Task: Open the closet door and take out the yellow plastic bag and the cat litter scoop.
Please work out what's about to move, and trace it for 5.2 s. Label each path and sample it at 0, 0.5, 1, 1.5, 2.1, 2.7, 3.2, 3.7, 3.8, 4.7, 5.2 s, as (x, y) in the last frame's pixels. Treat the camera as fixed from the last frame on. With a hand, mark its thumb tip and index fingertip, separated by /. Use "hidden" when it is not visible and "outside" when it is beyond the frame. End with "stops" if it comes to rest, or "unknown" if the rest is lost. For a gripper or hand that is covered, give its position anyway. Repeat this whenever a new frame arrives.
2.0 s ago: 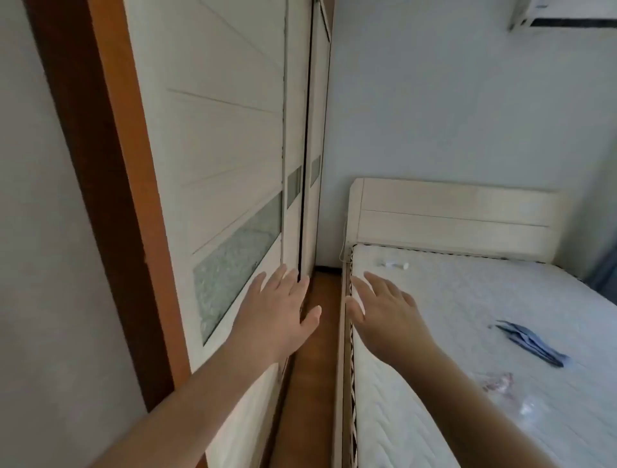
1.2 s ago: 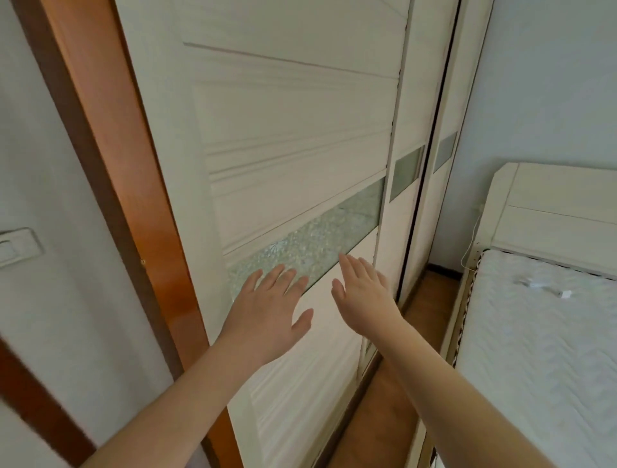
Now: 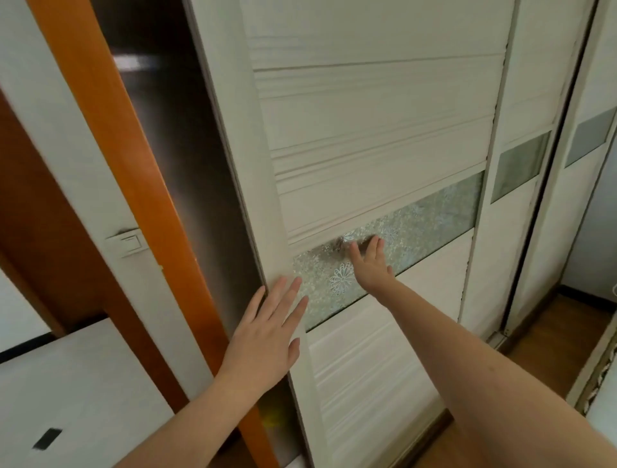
white sliding closet door with glass strip: (400, 236) (399, 232) (370, 229) (360, 235) (397, 215) (450, 185) (487, 170) (507, 161) (507, 160) (464, 341) (464, 341)
left hand: (297, 338)/(300, 295) (289, 282)/(266, 232) (291, 270)/(264, 217) (306, 264)/(273, 211) (358, 238)/(331, 189) (429, 204)/(404, 173) (461, 187)/(444, 155) (484, 177)/(472, 140) (486, 179)/(471, 142) (390, 211)/(376, 187) (335, 236)/(318, 221)
right hand: (349, 243)/(374, 236) (291, 166)/(302, 118) (249, 164)/(246, 109) (266, 164)/(264, 109) (328, 152)/(329, 106) (400, 131)/(405, 94) (447, 118)/(453, 86) (470, 115)/(480, 81) (470, 116)/(480, 82) (408, 165)/(412, 142) (356, 216)/(357, 198)

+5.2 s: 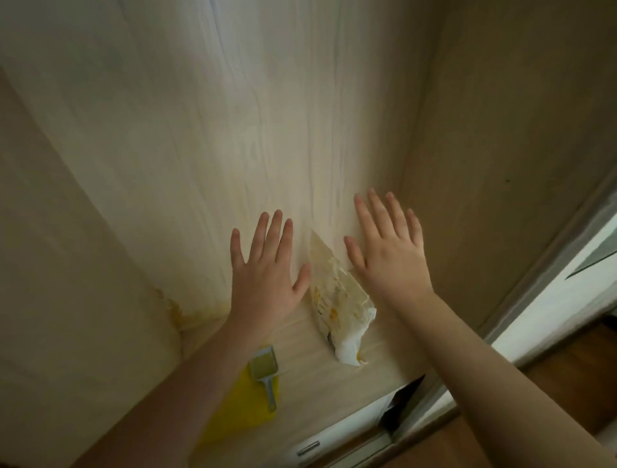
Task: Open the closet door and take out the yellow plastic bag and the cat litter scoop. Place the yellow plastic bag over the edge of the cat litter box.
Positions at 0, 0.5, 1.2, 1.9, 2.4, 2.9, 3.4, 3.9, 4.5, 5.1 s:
yellow plastic bag: (241, 405) (241, 405) (241, 405) (241, 405) (241, 405) (244, 405) (253, 410) (269, 387) outside outside
light blue slotted litter scoop: (265, 370) (265, 370) (265, 370) (265, 370) (266, 367) (269, 375) (295, 364) (309, 338) (292, 402) outside
left hand: (306, 261)/(284, 224) (270, 288)/(249, 260) (244, 337)/(225, 319) (222, 416)/(210, 389) (217, 407)/(191, 406) (230, 406)/(226, 414) (239, 404)/(238, 398) (276, 389)/(273, 378) outside outside
right hand: (350, 234)/(363, 197) (299, 280)/(308, 249) (271, 329)/(266, 302) (261, 393)/(262, 374) (273, 387)/(273, 383) (280, 379)/(284, 364) (304, 382)/(310, 395) (305, 360)/(307, 375) (288, 425)/(284, 449) outside

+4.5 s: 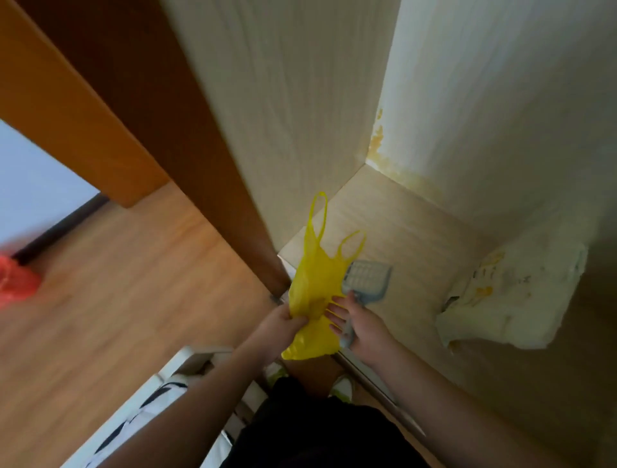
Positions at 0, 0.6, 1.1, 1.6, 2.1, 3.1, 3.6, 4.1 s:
yellow plastic bag: (314, 301) (226, 356) (139, 315) (66, 338) outside outside outside outside
light blue slotted litter scoop: (364, 287) (251, 303) (154, 266) (39, 295) outside outside outside outside
left hand: (308, 321)/(314, 311) (202, 377)/(205, 355) (141, 355)/(157, 330) outside outside outside outside outside
right hand: (345, 292)/(328, 298) (238, 333)/(231, 342) (138, 307)/(135, 319) (9, 336)/(30, 335) outside outside outside outside

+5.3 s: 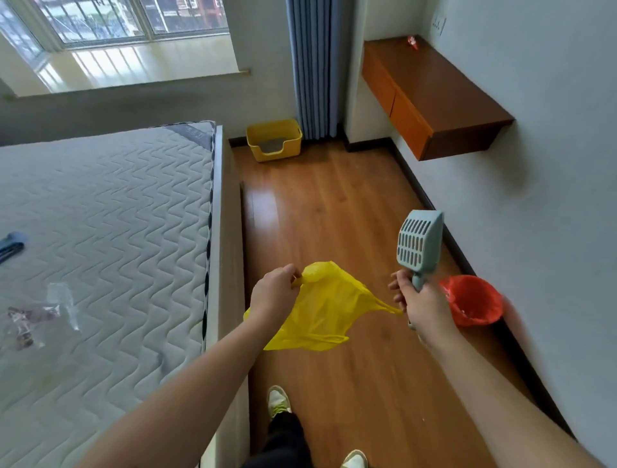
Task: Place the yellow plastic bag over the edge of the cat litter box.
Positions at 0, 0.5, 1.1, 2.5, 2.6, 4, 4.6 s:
yellow plastic bag: (320, 309) (264, 276) (273, 215) (260, 129) (262, 126) (259, 85) (256, 87)
light blue slotted litter scoop: (419, 248) (273, 214) (294, 183) (274, 106) (278, 102) (277, 61) (273, 69)
left hand: (296, 279)/(298, 275) (260, 240)/(264, 234) (247, 209)/(261, 195) (241, 128)/(241, 119) (238, 127)/(238, 118) (243, 85)/(239, 80) (241, 85)/(238, 81)
right hand: (400, 271)/(392, 278) (267, 251)/(278, 232) (298, 202)/(293, 198) (281, 116)/(277, 116) (284, 113)/(278, 112) (275, 74)/(273, 74) (272, 78)/(270, 77)

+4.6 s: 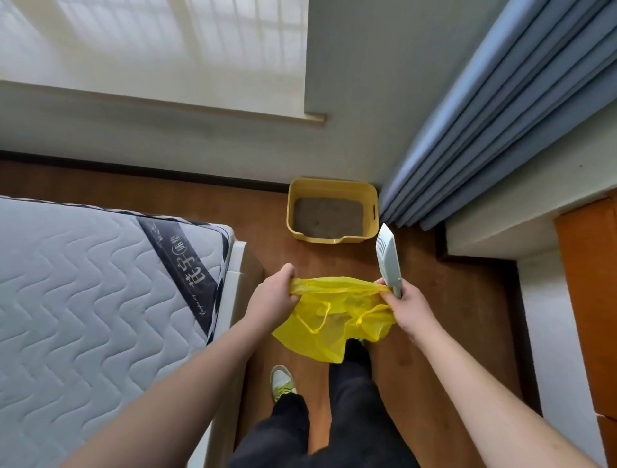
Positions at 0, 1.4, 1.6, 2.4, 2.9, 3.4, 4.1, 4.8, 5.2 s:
yellow plastic bag: (333, 317) (327, 271) (326, 269) (322, 258) (330, 255) (326, 259) (316, 262) (321, 258) (326, 261)
light blue slotted litter scoop: (389, 261) (348, 239) (355, 232) (324, 281) (325, 278) (325, 279) (329, 276) (333, 272) (344, 286)
left hand: (296, 290)/(293, 280) (311, 266)/(305, 260) (314, 256)/(306, 257) (307, 256)/(312, 245) (323, 252)/(317, 256) (305, 266)/(305, 266) (291, 270)/(312, 258) (308, 270)/(317, 257) (308, 272)/(317, 258)
right hand: (378, 287)/(374, 284) (346, 251)/(345, 249) (349, 240)/(345, 242) (332, 266)/(331, 268) (332, 262)/(331, 263) (331, 266)/(336, 269) (336, 268)/(335, 271) (338, 263)/(336, 265) (346, 273)/(344, 275)

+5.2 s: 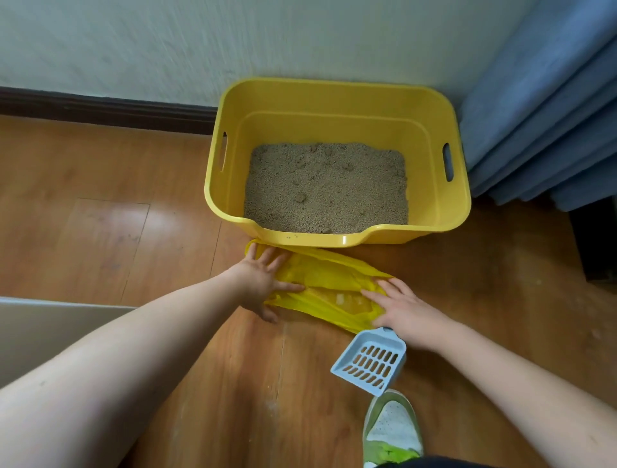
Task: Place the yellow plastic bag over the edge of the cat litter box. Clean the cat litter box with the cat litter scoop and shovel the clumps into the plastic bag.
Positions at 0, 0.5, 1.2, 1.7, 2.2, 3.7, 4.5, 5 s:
light blue slotted litter scoop: (371, 359) (353, 332) (352, 188) (339, 223) (307, 225) (307, 169) (312, 160) (321, 181)
left hand: (277, 319)/(302, 281) (281, 288)/(286, 274) (262, 204)/(262, 174) (267, 178)/(263, 148) (266, 179)/(262, 151) (264, 177)/(262, 149) (263, 178)/(262, 152) (263, 180)/(264, 154)
right hand: (376, 324)/(370, 325) (364, 295)/(368, 302) (384, 186)/(396, 196) (365, 206)/(375, 211) (330, 233)/(329, 230) (304, 198)/(313, 185) (314, 196)/(323, 183) (326, 218)/(333, 203)

